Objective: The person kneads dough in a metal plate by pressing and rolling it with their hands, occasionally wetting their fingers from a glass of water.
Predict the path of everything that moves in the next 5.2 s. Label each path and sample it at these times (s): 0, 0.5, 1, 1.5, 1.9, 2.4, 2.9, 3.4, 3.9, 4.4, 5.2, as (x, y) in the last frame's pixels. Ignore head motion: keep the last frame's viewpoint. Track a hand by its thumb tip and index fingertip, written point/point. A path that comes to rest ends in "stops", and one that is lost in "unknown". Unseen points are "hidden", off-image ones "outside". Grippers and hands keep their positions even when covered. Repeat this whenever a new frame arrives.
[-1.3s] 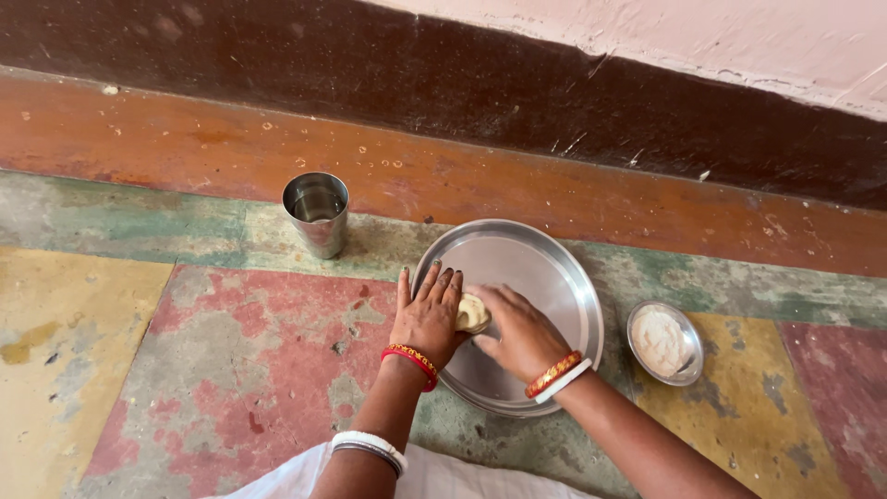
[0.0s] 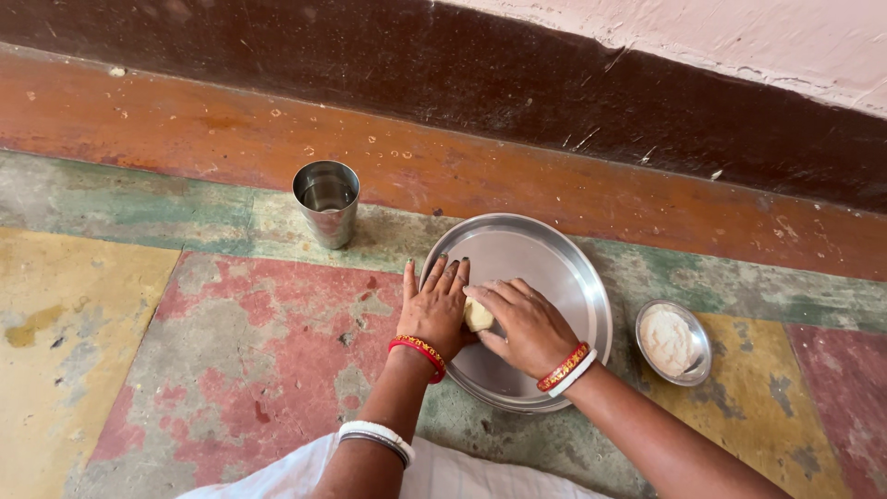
pale dough piece: (478, 313) (486, 303) (475, 310) (493, 319) (521, 321) (518, 310) (516, 301) (516, 307) (517, 312) hidden hidden
left hand: (481, 324)/(463, 259) (471, 319)/(468, 260) (479, 324)/(464, 263) (483, 325)/(461, 261) (488, 309)/(461, 261) (482, 311)/(474, 293) (473, 312)/(480, 290) (479, 302)/(462, 260) (483, 315)/(461, 268) (469, 313)/(456, 275) (470, 305)/(451, 267)
right hand: (485, 334)/(470, 287) (472, 312)/(482, 295) (512, 309)/(493, 307) (496, 307)/(486, 307) (532, 309)/(527, 302) (503, 302)/(508, 270) (504, 233)/(526, 197) (503, 358)/(511, 311) (512, 240)/(539, 202) (499, 344)/(507, 301) (494, 346)/(504, 300)

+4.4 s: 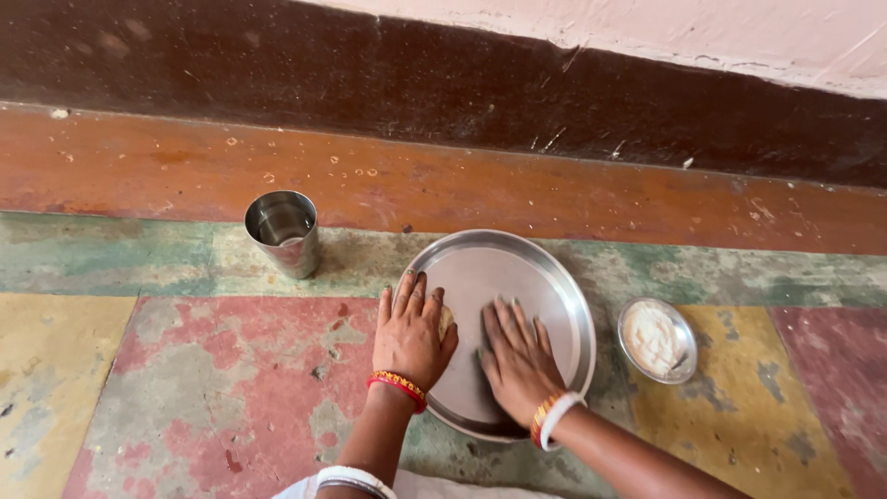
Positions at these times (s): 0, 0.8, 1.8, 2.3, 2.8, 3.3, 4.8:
pale dough piece: hidden hidden hidden (485, 308) (489, 328) (493, 350) (583, 255)
pale dough piece: (442, 322) (440, 315) (435, 301) (437, 290) (439, 289) (447, 308) (473, 320)
left hand: (451, 326)/(435, 288) (452, 318)/(429, 281) (450, 304)/(423, 259) (458, 300)/(422, 247) (458, 302)/(421, 246) (464, 321)/(435, 259) (512, 225)/(517, 207)
right hand: (485, 355)/(490, 309) (480, 357)/(487, 309) (478, 336)/(490, 290) (468, 256)/(489, 216) (475, 317)/(487, 277) (476, 293)/(491, 252) (588, 275)/(582, 243)

